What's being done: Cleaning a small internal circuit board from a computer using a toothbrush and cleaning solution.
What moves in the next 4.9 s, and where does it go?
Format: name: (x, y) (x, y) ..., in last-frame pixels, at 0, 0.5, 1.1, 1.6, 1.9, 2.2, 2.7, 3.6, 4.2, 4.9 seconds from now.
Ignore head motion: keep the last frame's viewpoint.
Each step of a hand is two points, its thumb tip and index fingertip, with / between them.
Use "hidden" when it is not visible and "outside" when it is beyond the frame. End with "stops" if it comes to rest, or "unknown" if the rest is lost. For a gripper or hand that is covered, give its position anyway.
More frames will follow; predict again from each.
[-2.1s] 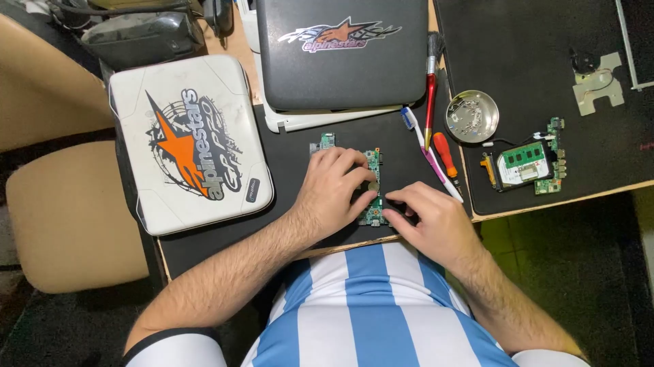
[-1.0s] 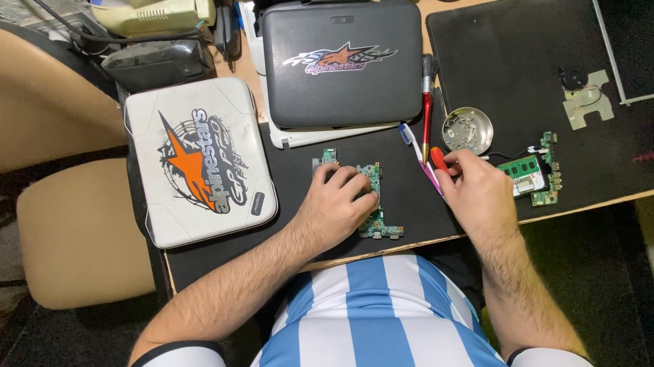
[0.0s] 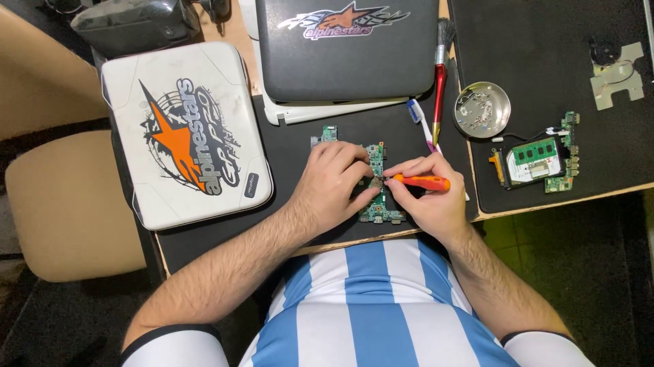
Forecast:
large green motherboard: (363, 180) (363, 181) (364, 179) (366, 178) (363, 178) (362, 180) (376, 189) (329, 134) (212, 127) (150, 96)
orange-red screwdriver: (420, 182) (418, 190) (409, 210) (439, 168) (417, 165) stops
left hand: (374, 187)/(367, 176) (374, 187)/(367, 176) (374, 185)/(370, 176) (376, 185)/(370, 167) (369, 183)/(367, 160) (349, 197)/(365, 158) (365, 201)/(365, 158) (294, 154)/(282, 127) (171, 112)/(155, 90) (164, 135)/(153, 93)
right hand: (389, 179)/(408, 179) (388, 182)/(404, 184) (383, 189)/(393, 201) (423, 178)/(445, 131) (413, 172)/(417, 133) (406, 193)/(404, 174) (414, 190)/(424, 140) (364, 196)/(366, 157) (343, 218)/(334, 209) (339, 219)/(332, 211)

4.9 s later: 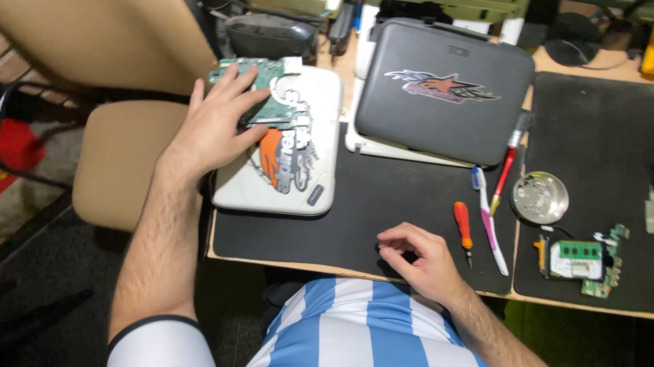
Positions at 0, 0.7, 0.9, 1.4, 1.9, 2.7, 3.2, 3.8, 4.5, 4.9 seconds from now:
small narrow green circuit board with ports: (611, 263) (611, 263) (611, 263) (603, 259) (606, 267) (445, 219) (410, 188) (410, 182) (405, 189) (405, 186)
pink and white toothbrush with blue head: (487, 221) (487, 221) (487, 221) (487, 221) (487, 221) (487, 221) (484, 209) (482, 214) (509, 242) (558, 261)
left hand: (263, 128)/(268, 93) (481, 244)/(491, 250) (455, 231)/(465, 236) (456, 237)/(449, 235) (454, 233)/(446, 233) (458, 218)/(464, 209) (416, 177)/(430, 181) (413, 176)/(429, 171) (412, 184)/(425, 181) (416, 182)/(428, 182)
right hand: (383, 250)/(379, 240) (430, 262)/(424, 281) (481, 276)/(473, 264) (600, 284)/(634, 279) (584, 292)/(629, 278) (449, 248)/(480, 218) (480, 227)/(493, 211) (480, 230)/(478, 206) (519, 251)/(497, 241) (546, 286)/(555, 260)

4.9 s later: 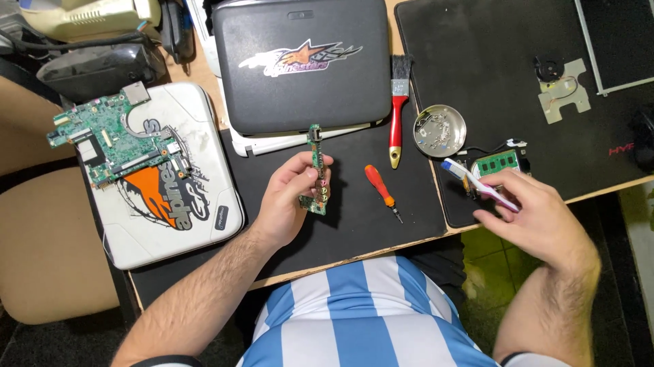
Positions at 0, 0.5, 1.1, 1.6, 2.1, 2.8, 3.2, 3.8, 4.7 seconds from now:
small narrow green circuit board with ports: (318, 173) (320, 175) (281, 159) (271, 152) (276, 154) (276, 163) stops
pink and white toothbrush with blue head: (482, 187) (482, 170) (342, 128) (321, 148) (320, 150) (313, 157) (329, 161) (314, 155) (321, 169)
hard drive with green RAM stick on top: (497, 168) (500, 150) (497, 132) stops
left hand: (316, 170)/(331, 164) (318, 174)/(330, 167) (284, 159)/(301, 139) (279, 152)/(296, 135) (282, 149)/(300, 140) (281, 151)/(296, 151) (280, 148)/(294, 144) (278, 147)/(289, 144) (277, 147)/(288, 147)
right hand: (479, 215)/(478, 188) (486, 175)/(480, 164) (357, 139)/(338, 118) (324, 154)/(310, 149) (329, 149)/(313, 148) (323, 159)/(304, 155) (338, 160)/(321, 156) (319, 159)/(299, 156) (332, 169)/(312, 164)

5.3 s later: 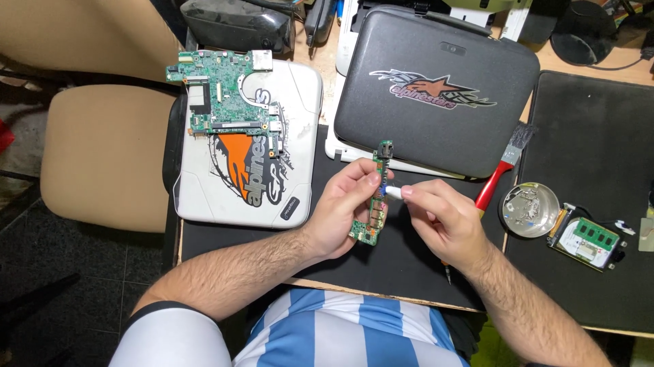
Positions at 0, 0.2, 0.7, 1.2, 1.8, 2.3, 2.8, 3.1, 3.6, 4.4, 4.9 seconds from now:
pink and white toothbrush with blue head: (405, 194) (397, 200) (398, 207) (407, 199) (401, 204) (411, 222) (397, 203) (397, 203) (403, 215) (400, 200) (405, 200)
left hand: (376, 173)/(385, 174) (372, 171)/(380, 173) (370, 175)/(380, 178) (374, 177)/(382, 179) (372, 181)/(378, 184) (367, 174)/(375, 175) (376, 181)/(381, 186) (373, 179)/(381, 185) (368, 175)/(372, 181) (374, 183)/(379, 189) (375, 179)/(381, 184)
right hand: (407, 202)/(399, 190) (403, 212)/(394, 199) (406, 218)/(393, 204) (407, 210)/(401, 197) (402, 212)/(391, 202) (418, 223)/(404, 218) (400, 214)/(394, 202) (400, 212)/(389, 203) (413, 224)/(399, 211) (408, 208)/(395, 195) (410, 209)/(400, 194)

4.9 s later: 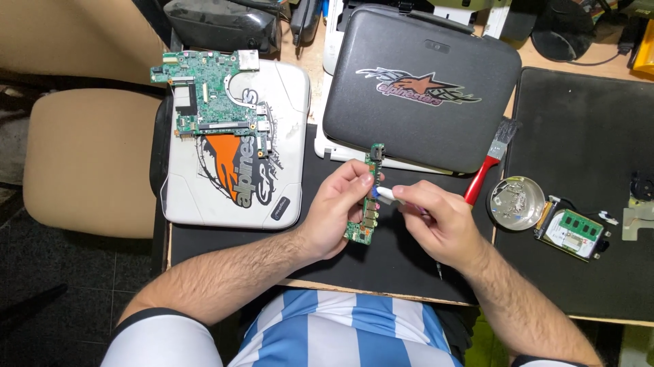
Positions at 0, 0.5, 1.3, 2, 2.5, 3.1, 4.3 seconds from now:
right hand: (403, 205)/(393, 190) (399, 198)/(384, 188) (394, 202)/(383, 189) (400, 204)/(395, 187) (390, 206)/(382, 193) (401, 210)/(388, 191) (388, 208)/(383, 194)

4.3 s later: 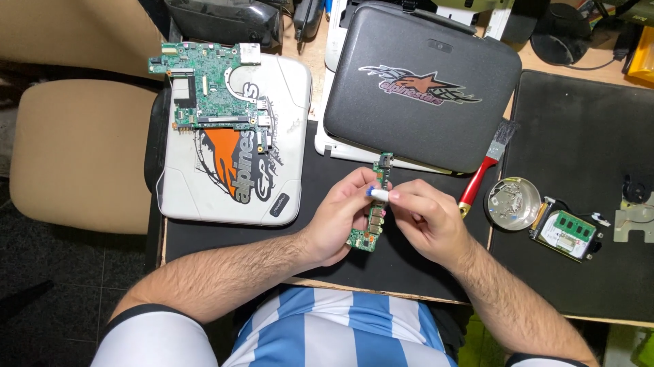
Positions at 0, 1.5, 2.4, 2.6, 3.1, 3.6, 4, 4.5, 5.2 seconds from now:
right hand: (388, 206)/(384, 192) (398, 198)/(398, 188) (399, 197)/(402, 181) (397, 196)/(400, 182) (393, 195)/(393, 182) (389, 198)/(384, 186) (397, 202)/(394, 191) stops

